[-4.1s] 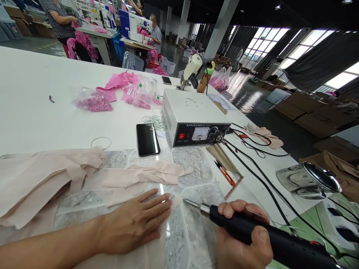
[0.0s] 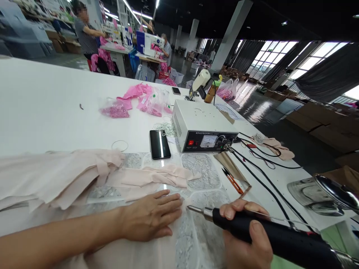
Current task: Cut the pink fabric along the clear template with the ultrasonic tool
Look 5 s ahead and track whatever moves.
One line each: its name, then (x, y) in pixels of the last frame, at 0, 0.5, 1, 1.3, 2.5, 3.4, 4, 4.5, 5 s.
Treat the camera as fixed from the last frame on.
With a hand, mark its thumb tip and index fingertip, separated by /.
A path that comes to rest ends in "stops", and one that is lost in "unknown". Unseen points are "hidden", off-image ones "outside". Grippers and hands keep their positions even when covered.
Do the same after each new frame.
black ultrasonic handpiece with metal tip: (272, 238) (281, 235) (305, 258) (308, 259) outside outside outside outside outside
sheer pale pink fabric piece: (137, 253) (156, 225) (114, 224) (101, 226) (100, 232) (109, 229) (115, 228) (115, 231) (117, 231)
left hand: (172, 231)/(182, 213) (144, 263)/(162, 256) (155, 264)/(170, 232) (152, 248)/(167, 228) (168, 246)/(181, 227) (178, 267)/(192, 235) (175, 263)/(195, 237) outside/(194, 236) outside/(193, 237)
right hand: (252, 219)/(246, 211) (247, 214)/(243, 208) (262, 231)/(257, 217) (269, 235)/(261, 223) outside outside outside outside/(265, 250) (264, 264)/(254, 247)

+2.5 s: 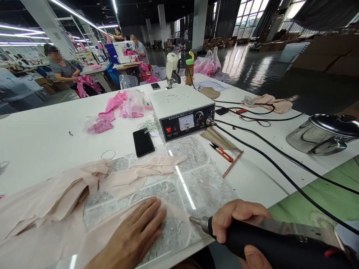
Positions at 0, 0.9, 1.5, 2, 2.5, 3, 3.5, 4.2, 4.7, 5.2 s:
black ultrasonic handpiece with metal tip: (278, 248) (272, 262) (250, 257) (203, 230) (199, 226) (179, 219) (166, 214) (149, 206) (174, 220) outside
sheer pale pink fabric piece: (107, 232) (116, 228) (120, 227) (118, 229) (120, 229) (119, 230) (120, 228) (120, 228) (118, 228) (150, 225)
left hand: (157, 230)/(168, 211) (177, 245)/(180, 215) (175, 243)/(181, 216) (180, 250)/(181, 215) (180, 249)/(180, 216) (181, 253)/(179, 216) (182, 254)/(179, 217) (183, 250)/(178, 215) (182, 253)/(177, 215) (136, 215)/(155, 205)
right hand: (249, 244)/(241, 220) (256, 268)/(245, 234) outside/(241, 232) (220, 230)/(212, 209) (211, 221)/(206, 209) (197, 211)/(192, 203) (185, 205)/(183, 197) (174, 197)/(172, 192) (193, 202)/(190, 193) (219, 226)/(215, 213)

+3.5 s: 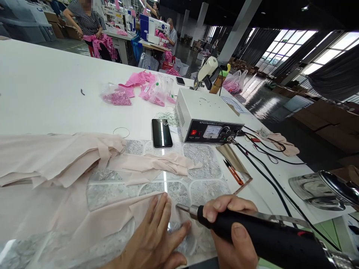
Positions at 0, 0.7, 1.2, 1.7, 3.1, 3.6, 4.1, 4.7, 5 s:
black ultrasonic handpiece with metal tip: (261, 235) (247, 222) (265, 238) outside (259, 247) (262, 251) (284, 249) outside outside
sheer pale pink fabric piece: (121, 213) (121, 213) (120, 213) (157, 222) (157, 223) (165, 221) (160, 218) (157, 217) (154, 220)
left hand: (179, 258)/(190, 221) (181, 254)/(190, 220) (181, 257)/(190, 220) (145, 206)/(168, 202) (148, 205)/(169, 205) (161, 218)/(172, 208) (161, 200)/(170, 196) (162, 194)/(157, 203) (165, 201)/(165, 205)
right hand: (238, 222)/(232, 211) (222, 208)/(219, 202) (244, 221)/(237, 209) (267, 253)/(257, 237) (231, 223)/(228, 211) (238, 231)/(232, 214) (266, 226)/(259, 213) (241, 246)/(229, 222) (202, 248)/(190, 247)

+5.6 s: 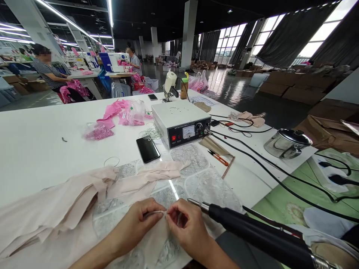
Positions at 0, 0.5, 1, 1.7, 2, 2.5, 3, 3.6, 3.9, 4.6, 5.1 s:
sheer pale pink fabric piece: (155, 235) (147, 249) (146, 256) (145, 260) (144, 262) (145, 267) (145, 268) (150, 265) (154, 257) (124, 231) (123, 227)
left hand: (164, 213)/(166, 220) (168, 223)/(163, 231) (167, 229)/(154, 236) (165, 228)/(160, 237) (164, 231)/(160, 238) (161, 236)/(160, 239) (159, 237)/(161, 240) (167, 238)/(162, 239) (162, 232)/(160, 236) (165, 222)/(173, 214) (161, 228)/(172, 216)
right hand: (168, 215)/(168, 219) (173, 223)/(165, 230) (170, 225)/(164, 233) (166, 229)/(162, 234) (166, 231)/(164, 234) (168, 233)/(164, 241) (170, 236)/(166, 244) (176, 228)/(168, 227) (171, 232)/(160, 213) (186, 223)/(178, 225) (192, 232)/(180, 223)

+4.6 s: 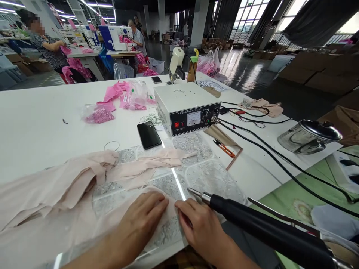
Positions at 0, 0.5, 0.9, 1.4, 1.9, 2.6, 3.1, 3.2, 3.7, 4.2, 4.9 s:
left hand: (161, 211)/(170, 203) (158, 215)/(170, 204) (159, 216)/(170, 207) (157, 221)/(170, 209) (166, 223)/(175, 207) (170, 230)/(175, 210) (165, 220)/(172, 202) (167, 221)/(174, 203) (168, 226)/(173, 206) (169, 227)/(175, 205) (175, 234)/(174, 210)
right hand: (184, 212)/(176, 213) (189, 220)/(177, 211) (191, 221)/(177, 212) (190, 223)/(178, 211) (192, 224)/(178, 211) (187, 221)/(174, 211) (186, 220)/(174, 212) (186, 222)/(175, 213) (188, 224)/(176, 216) stops

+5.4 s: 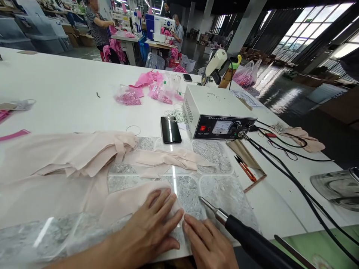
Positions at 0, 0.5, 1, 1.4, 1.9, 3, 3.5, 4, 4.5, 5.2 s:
black ultrasonic handpiece with metal tip: (264, 250) (268, 252) (269, 248) (267, 242) (267, 239) (268, 236) (263, 233) outside outside outside
sheer pale pink fabric piece: (126, 201) (127, 202) (127, 203) (128, 202) (127, 202) (129, 198) (127, 198) (121, 201) (164, 218) (181, 214)
left hand: (181, 246)/(183, 213) (181, 247)/(182, 214) (183, 245)/(183, 213) (184, 245)/(183, 212) (184, 245)/(183, 212) (181, 244)/(183, 213) (180, 241)/(184, 212) (165, 213)/(178, 202) (157, 205)/(176, 209) (188, 200)/(196, 192)
right hand: (196, 236)/(184, 224) (258, 257)/(270, 228) (274, 241)/(251, 223) (258, 229)/(241, 215) (248, 225)/(236, 214) (238, 215)/(231, 207) (230, 213)/(226, 206) outside/(274, 255) (282, 268)/(272, 250) outside/(310, 253)

